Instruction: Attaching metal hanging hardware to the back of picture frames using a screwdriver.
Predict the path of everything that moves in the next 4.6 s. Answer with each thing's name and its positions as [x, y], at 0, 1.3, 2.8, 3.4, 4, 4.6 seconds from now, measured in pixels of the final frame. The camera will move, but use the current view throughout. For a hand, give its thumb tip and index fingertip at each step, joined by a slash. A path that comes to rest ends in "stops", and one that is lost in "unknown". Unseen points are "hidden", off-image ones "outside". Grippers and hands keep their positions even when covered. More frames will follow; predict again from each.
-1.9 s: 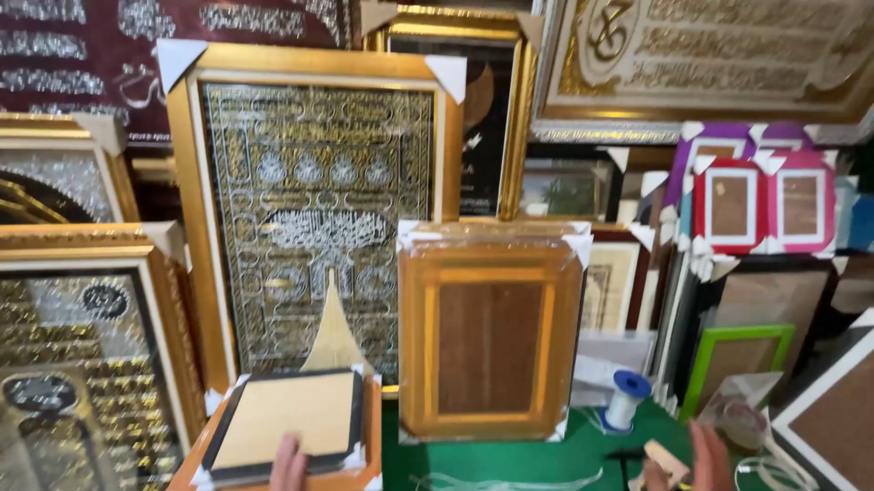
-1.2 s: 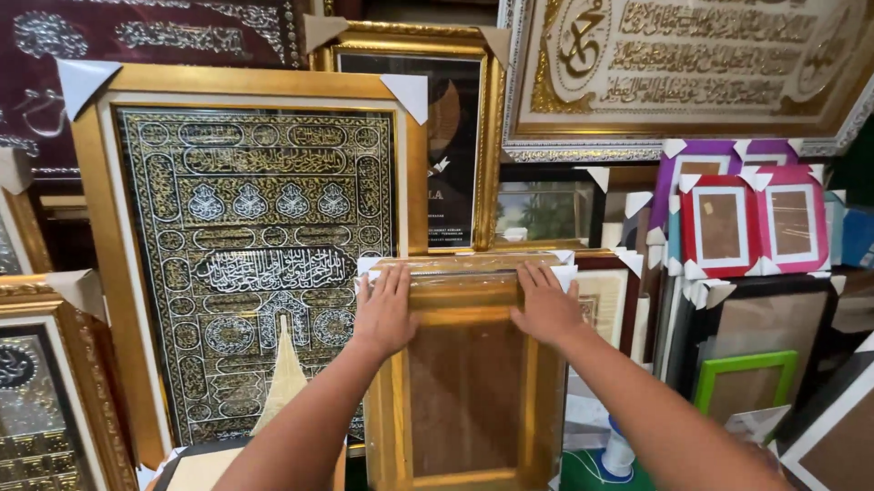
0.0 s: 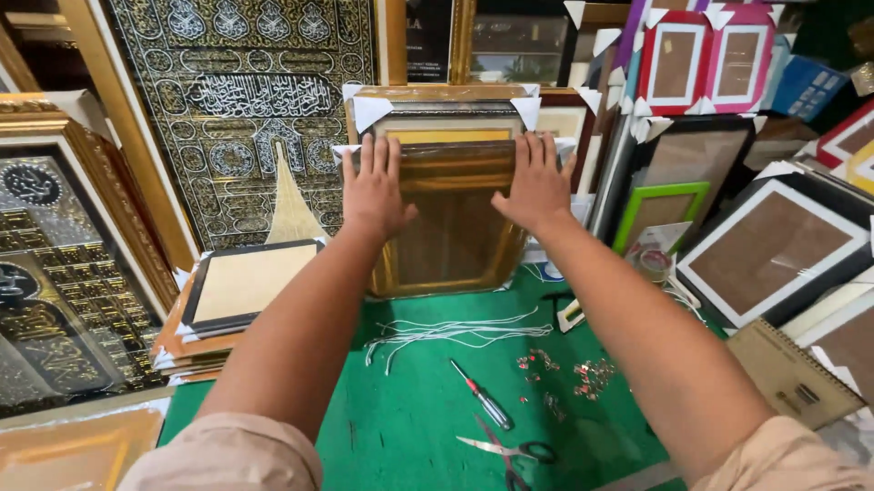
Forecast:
large plastic-wrapped golden picture frame: [448, 221] [500, 153] [298, 377] outside outside outside
left hand: [414, 210]/[393, 139] [363, 222]/[289, 203] outside outside outside outside
right hand: [497, 196]/[518, 138] [606, 44]/outside [428, 352]/[437, 353] [414, 478]/[430, 488] outside/[429, 472] outside/[420, 467]

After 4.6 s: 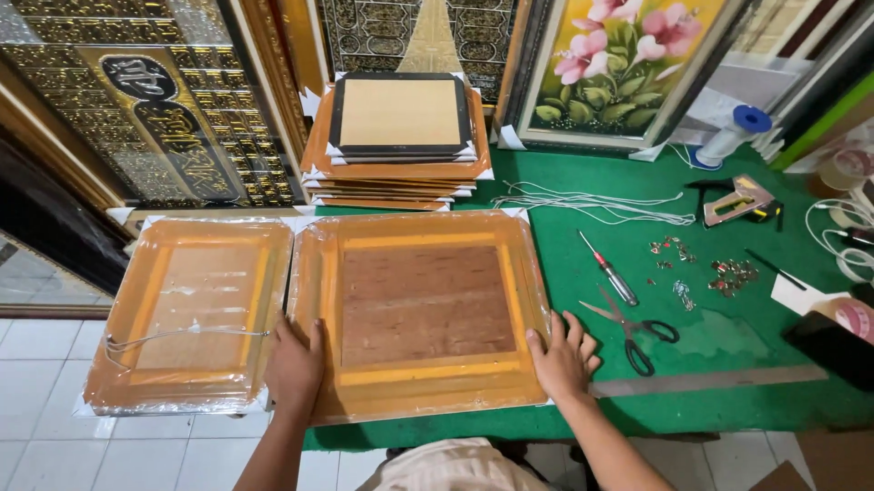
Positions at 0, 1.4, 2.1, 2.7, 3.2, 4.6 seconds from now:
small metal hangers: hidden [674, 247] [653, 280] [616, 305] [622, 292] [486, 314]
left hand: [315, 319]/[279, 312] [576, 321]/[562, 283] [634, 272]/[632, 275] [633, 289]/[634, 278] [606, 270]/[643, 273] [458, 323]/[460, 305]
right hand: [532, 332]/[551, 314] [665, 266]/[665, 259] [653, 283]/[656, 283] [683, 266]/[678, 257] [677, 266]/[667, 265] [503, 310]/[494, 300]

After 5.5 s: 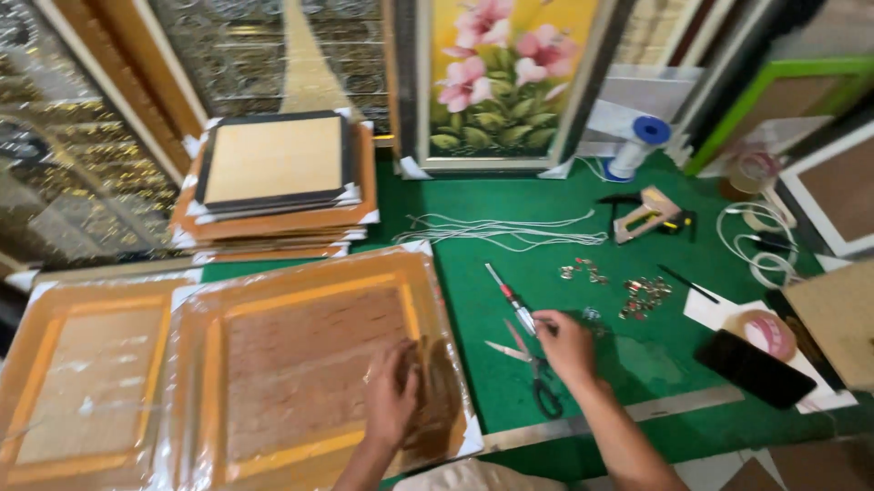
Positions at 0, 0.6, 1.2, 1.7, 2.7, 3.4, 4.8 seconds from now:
left hand: [413, 366]/[414, 344] [570, 336]/[551, 301] [552, 332]/[547, 303] [388, 412]/[390, 390] [355, 374]/[356, 361] [363, 382]/[364, 370] [352, 368]/[358, 364]
right hand: [539, 325]/[533, 318] [595, 265]/[591, 258] [599, 259]/[595, 260] [431, 355]/[433, 355] [378, 359]/[370, 354] [380, 385]/[374, 380] [371, 380]/[368, 371]

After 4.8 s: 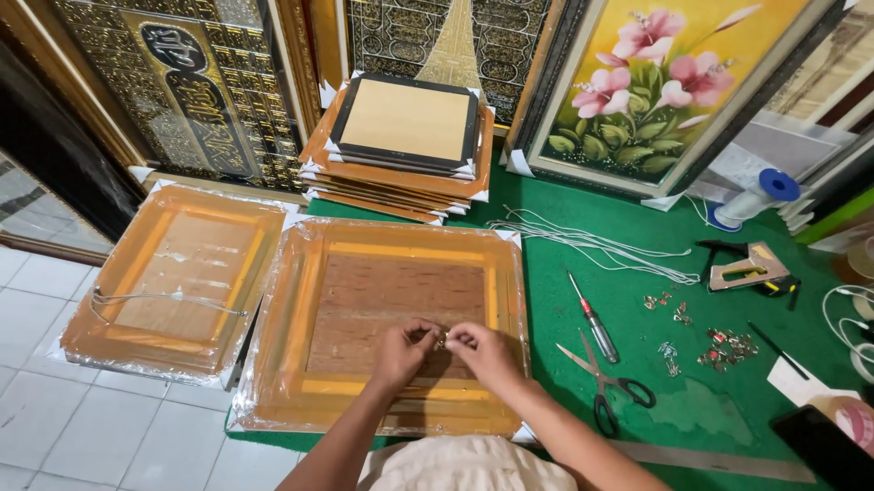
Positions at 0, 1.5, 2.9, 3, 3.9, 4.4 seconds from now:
right hand: [450, 344]/[449, 336] [450, 340]/[448, 331] [457, 338]/[454, 324] [457, 338]/[455, 326] [455, 334]/[449, 322] [451, 327]/[453, 323]

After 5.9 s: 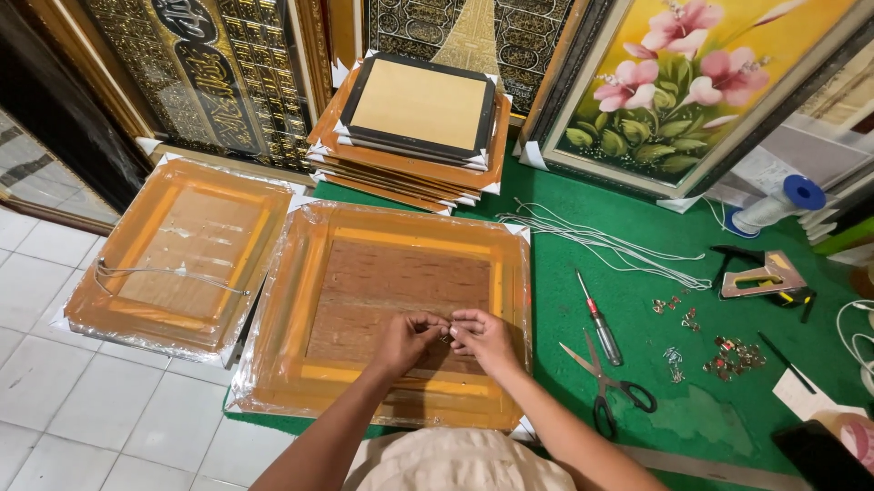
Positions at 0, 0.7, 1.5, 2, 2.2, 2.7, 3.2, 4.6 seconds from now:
left hand: [442, 330]/[446, 326] [444, 321]/[447, 320] [440, 312]/[443, 308] [442, 321]/[435, 314] [438, 320]/[434, 314] [453, 322]/[446, 316] [455, 322]/[449, 320] [447, 331]/[449, 321]

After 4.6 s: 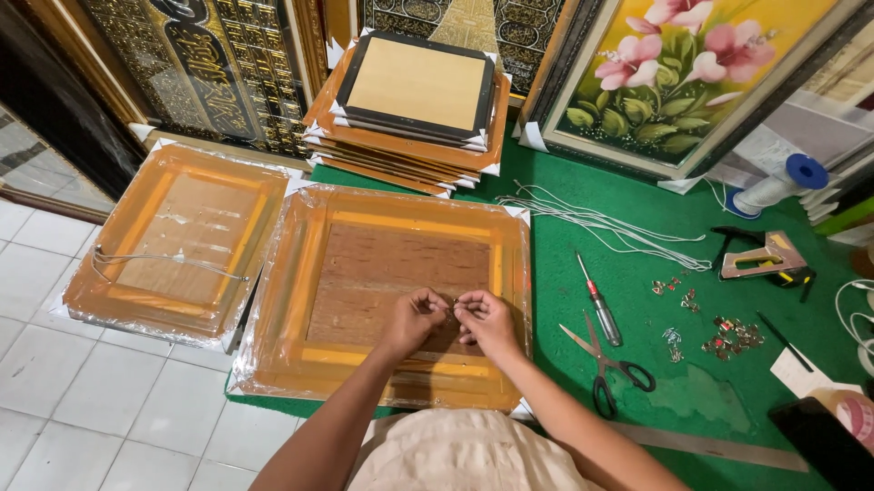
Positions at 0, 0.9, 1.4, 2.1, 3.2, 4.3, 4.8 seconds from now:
right hand: [456, 312]/[461, 299] [473, 335]/[468, 328] [464, 322]/[469, 312] [461, 309]/[468, 280] [466, 305]/[464, 294] [460, 302]/[459, 292] [453, 301]/[457, 291]

